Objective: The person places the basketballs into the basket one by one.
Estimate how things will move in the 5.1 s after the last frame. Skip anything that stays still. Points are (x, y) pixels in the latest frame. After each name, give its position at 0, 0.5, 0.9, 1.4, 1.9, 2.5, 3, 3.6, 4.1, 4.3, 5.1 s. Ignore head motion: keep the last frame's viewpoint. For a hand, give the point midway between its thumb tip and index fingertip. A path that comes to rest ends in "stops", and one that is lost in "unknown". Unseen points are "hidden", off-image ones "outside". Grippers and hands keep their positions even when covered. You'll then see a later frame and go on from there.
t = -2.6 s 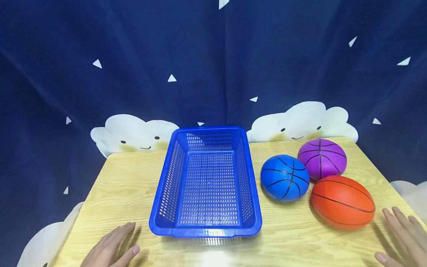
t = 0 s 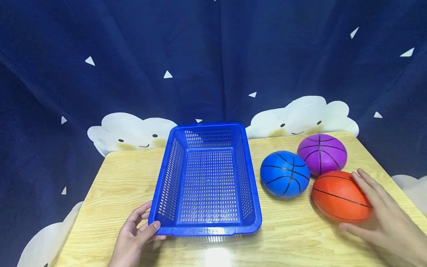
orange basketball: (343, 197) (343, 197) (348, 199) (349, 192) (336, 182) (306, 173) (290, 168) (271, 165) (254, 162) (245, 162) (212, 164)
right hand: (347, 202) (342, 202) (348, 199) (352, 194) (341, 185) (308, 176) (294, 171) (273, 167) (254, 165) (245, 166) (211, 169)

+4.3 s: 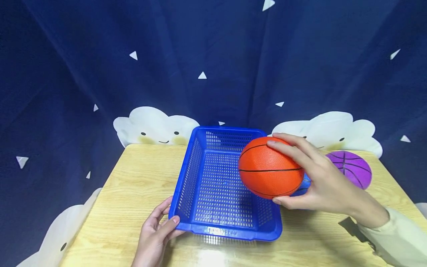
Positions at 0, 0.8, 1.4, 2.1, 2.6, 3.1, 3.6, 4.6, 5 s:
orange basketball: (271, 168) (237, 167) (217, 175) (209, 187) (207, 190) (205, 193) (203, 195) (208, 196) (218, 187)
right hand: (271, 172) (236, 171) (214, 181) (206, 192) (204, 196) (202, 201) (200, 202) (206, 201) (229, 189)

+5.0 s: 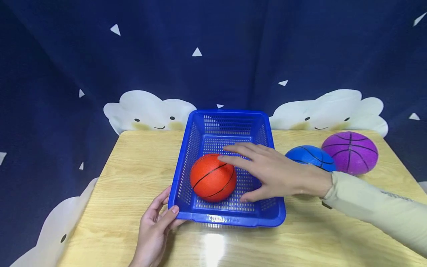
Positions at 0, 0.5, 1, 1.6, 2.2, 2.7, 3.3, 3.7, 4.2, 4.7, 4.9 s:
right hand: (230, 179) (276, 172) (298, 171) (304, 172) (301, 172) (299, 174) (299, 173) (303, 170) (305, 165) (303, 161) (304, 159)

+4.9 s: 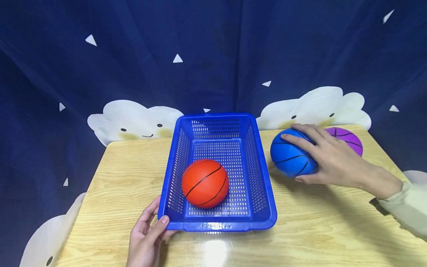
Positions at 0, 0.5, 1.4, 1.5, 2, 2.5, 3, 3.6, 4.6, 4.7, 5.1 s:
blue basketball: (294, 153) (294, 149) (290, 143) (287, 142) (279, 139) (271, 137) (266, 136) (261, 136) (255, 136) (254, 136) (249, 135)
right hand: (291, 158) (291, 155) (286, 148) (284, 147) (275, 145) (267, 143) (263, 143) (259, 143) (253, 143) (251, 143) (246, 142)

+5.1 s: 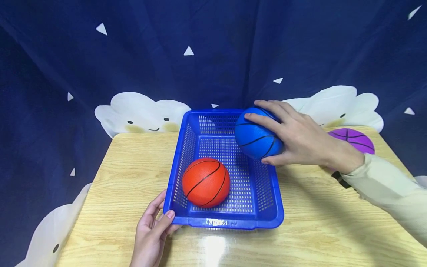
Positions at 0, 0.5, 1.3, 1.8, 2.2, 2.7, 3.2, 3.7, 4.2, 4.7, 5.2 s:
blue basketball: (259, 133) (251, 134) (245, 138) (240, 140) (237, 143) (235, 148) (235, 151) (234, 151) (234, 151) (234, 151) (238, 150)
right hand: (256, 140) (248, 140) (241, 143) (237, 145) (233, 148) (231, 151) (230, 155) (229, 156) (228, 154) (228, 154) (241, 147)

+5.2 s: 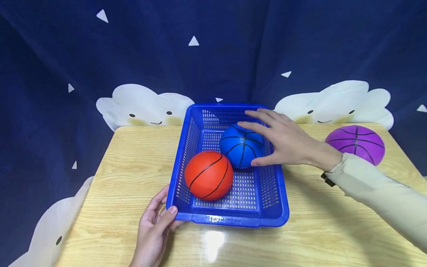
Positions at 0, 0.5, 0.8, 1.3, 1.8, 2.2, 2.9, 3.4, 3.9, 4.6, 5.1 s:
purple basketball: (356, 145) (356, 145) (356, 145) (356, 145) (356, 145) (356, 145) (356, 145) (356, 148) (355, 147) (352, 143) (351, 136)
right hand: (246, 144) (268, 139) (278, 136) (297, 136) (313, 139) (325, 141) (337, 148) (340, 150) (341, 151) (341, 147) (339, 141)

